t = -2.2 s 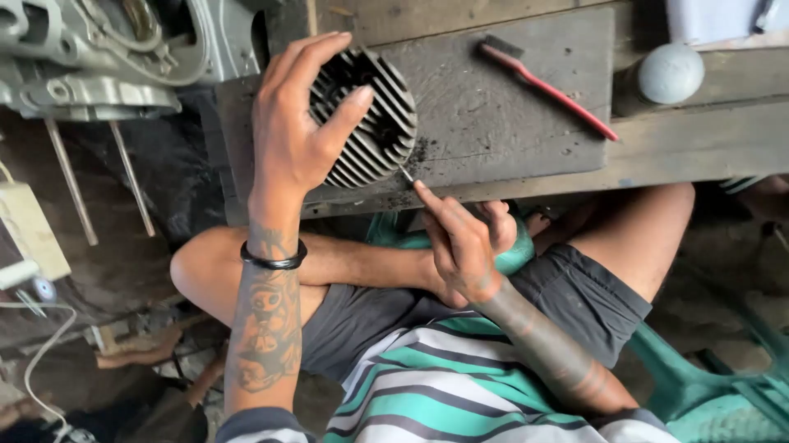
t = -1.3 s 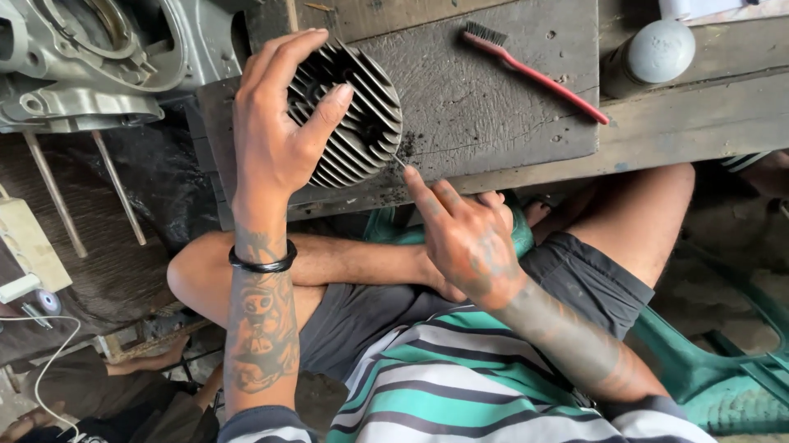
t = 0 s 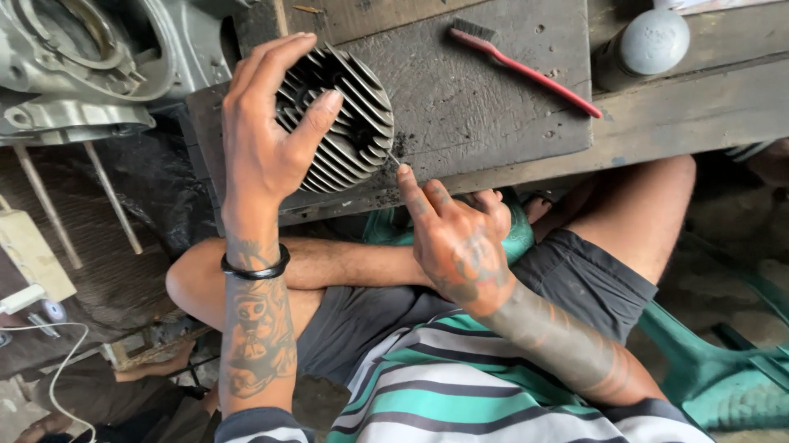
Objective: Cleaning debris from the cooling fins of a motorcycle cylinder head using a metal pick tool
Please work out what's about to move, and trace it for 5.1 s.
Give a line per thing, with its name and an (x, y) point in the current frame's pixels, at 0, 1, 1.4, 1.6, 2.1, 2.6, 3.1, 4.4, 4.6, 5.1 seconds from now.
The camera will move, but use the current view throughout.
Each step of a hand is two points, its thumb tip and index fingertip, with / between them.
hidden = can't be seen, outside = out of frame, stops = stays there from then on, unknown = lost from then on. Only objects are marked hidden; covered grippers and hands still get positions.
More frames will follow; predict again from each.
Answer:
screwdriver-like metal pick: (404, 170) (418, 182) (405, 172) (405, 174) (414, 183) (408, 173) (404, 171) (403, 176) (403, 175) (423, 192)
left hand: (334, 94)/(317, 40) (334, 93)/(320, 43) (333, 100)/(315, 41) (329, 98)/(316, 45) (333, 100)/(321, 49) (336, 101)/(322, 49) (335, 106)/(322, 53) stops
right hand: (429, 216)/(403, 169) (439, 209)/(420, 179) (419, 201)/(410, 172) (416, 200)/(410, 173) (431, 210)/(417, 183) (427, 206)/(410, 172) (415, 198)/(406, 173) (414, 201)/(405, 175) (418, 201)/(408, 174) (441, 217)/(426, 193)

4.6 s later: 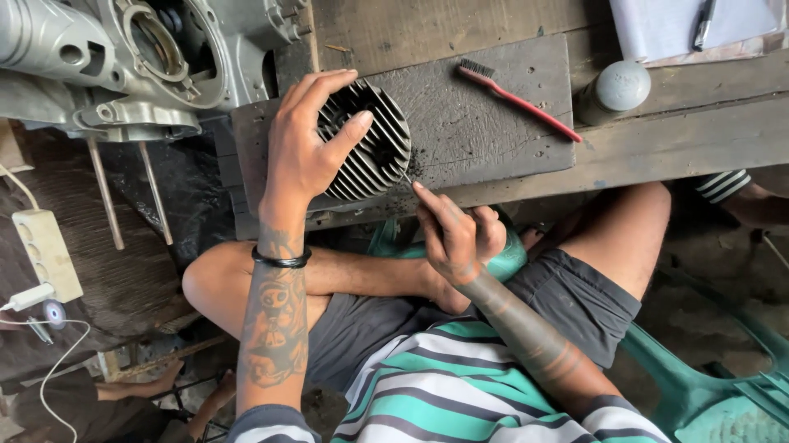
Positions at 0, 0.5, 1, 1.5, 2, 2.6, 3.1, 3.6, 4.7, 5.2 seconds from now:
screwdriver-like metal pick: (413, 185) (431, 197) (431, 195) (422, 186) (435, 192) (430, 198) (431, 195) (419, 186) (428, 187) (437, 187)
right hand: (424, 208)/(417, 184) (445, 220)/(433, 198) (443, 218)/(434, 195) (437, 215)/(421, 184) (444, 214)/(438, 194) (443, 223)/(434, 198) (446, 216)/(432, 195) (439, 210)/(421, 189) (438, 209)/(430, 189) (452, 209)/(440, 187)

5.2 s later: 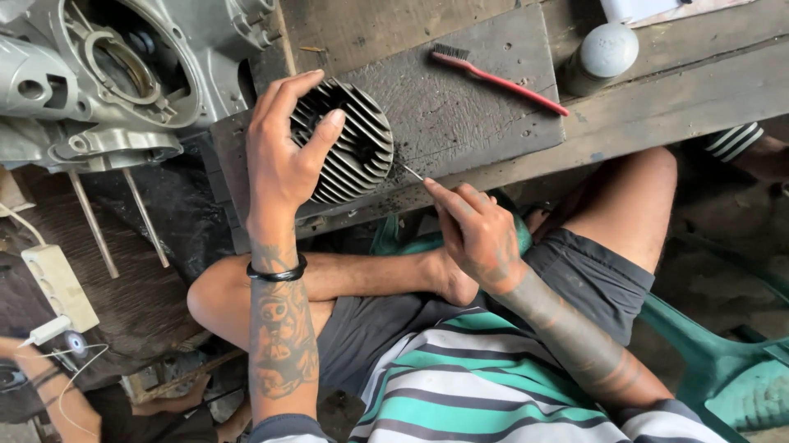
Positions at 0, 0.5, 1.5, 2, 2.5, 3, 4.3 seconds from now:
screwdriver-like metal pick: (424, 181) (397, 163) (405, 172) (397, 168) (424, 183) (403, 168) (431, 187)
right hand: (443, 202)/(428, 181) (411, 197)/(397, 161) (414, 192)/(410, 173) (401, 180)/(397, 163) (430, 195)/(428, 186) (408, 182)/(403, 171) (440, 206)/(439, 201)

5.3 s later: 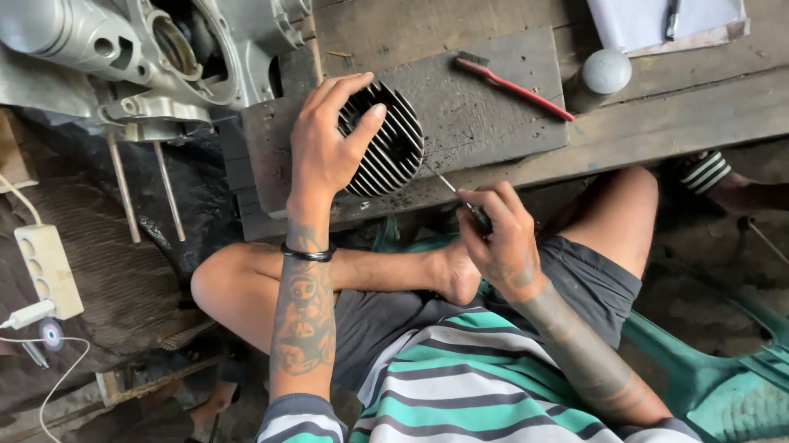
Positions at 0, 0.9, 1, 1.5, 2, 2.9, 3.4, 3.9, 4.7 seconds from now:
finned motorcycle cylinder head: (372, 138) (376, 131) (376, 130) (378, 131) (378, 131) (372, 119) (369, 126) (372, 133) (371, 127)
screwdriver-like metal pick: (457, 193) (452, 187) (446, 182) (444, 183) (452, 185) (436, 172) (430, 165) (456, 184) (456, 178)
right hand: (466, 210)/(463, 194) (460, 213)/(452, 192) (455, 210)/(447, 188) (446, 203)/(448, 184) (466, 206)/(457, 186) (450, 192)/(435, 172) (439, 185)/(436, 166) (467, 202)/(461, 185) (471, 188)/(461, 181)

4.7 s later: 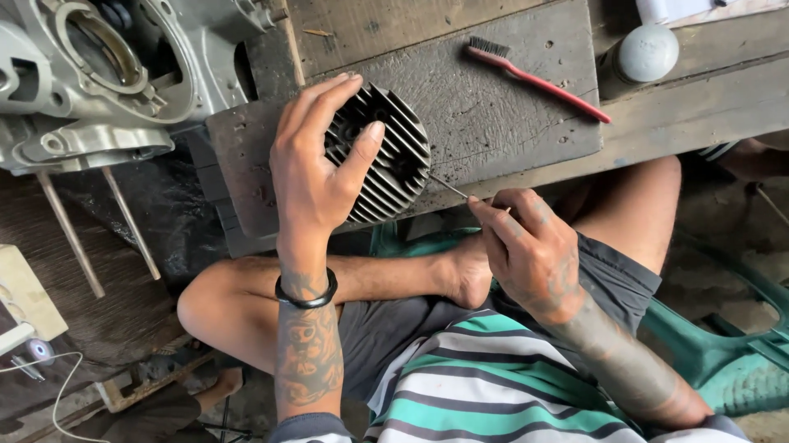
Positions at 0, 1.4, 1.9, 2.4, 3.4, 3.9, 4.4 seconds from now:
screwdriver-like metal pick: (469, 198) (474, 199) (463, 197) (438, 184) (462, 205) (461, 205) (453, 204)
left hand: (377, 125)/(361, 81) (375, 122)/(361, 81) (377, 121)/(361, 81) (375, 125)/(363, 82) (390, 134)/(381, 86) stops
right hand: (486, 211)/(474, 203) (489, 219)/(480, 201) (476, 219)/(465, 201) (446, 198)/(434, 182) (475, 230)/(465, 205) (472, 231)/(464, 206) (467, 242)/(453, 208)

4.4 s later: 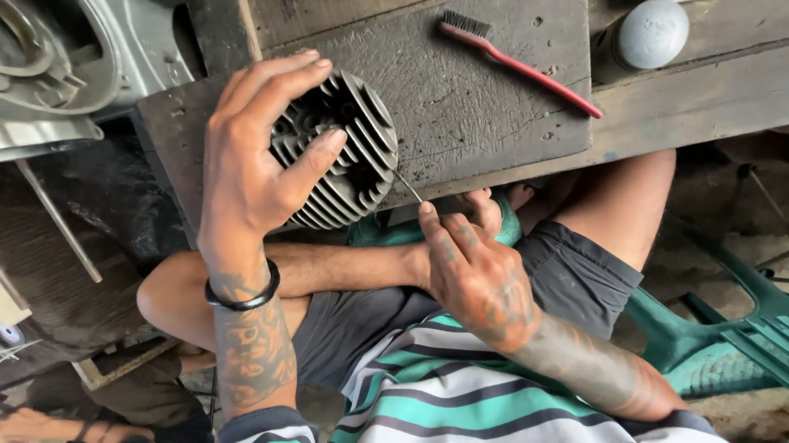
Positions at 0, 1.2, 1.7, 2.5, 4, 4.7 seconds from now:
finned motorcycle cylinder head: (324, 149) (336, 164) (331, 148) (334, 164) stops
screwdriver-like metal pick: (423, 203) (425, 196) (413, 179) (452, 204) (433, 202) (444, 136)
left hand: (340, 132)/(329, 70) (336, 135)/(320, 68) (330, 126)/(311, 62) (332, 135)/(313, 74) (323, 125)/(308, 72) (317, 128)/(298, 74)
right hand: (436, 245)/(424, 208) (440, 221)/(425, 196) (428, 198)/(417, 180) (460, 227)/(454, 204) (444, 222)/(427, 196) outside

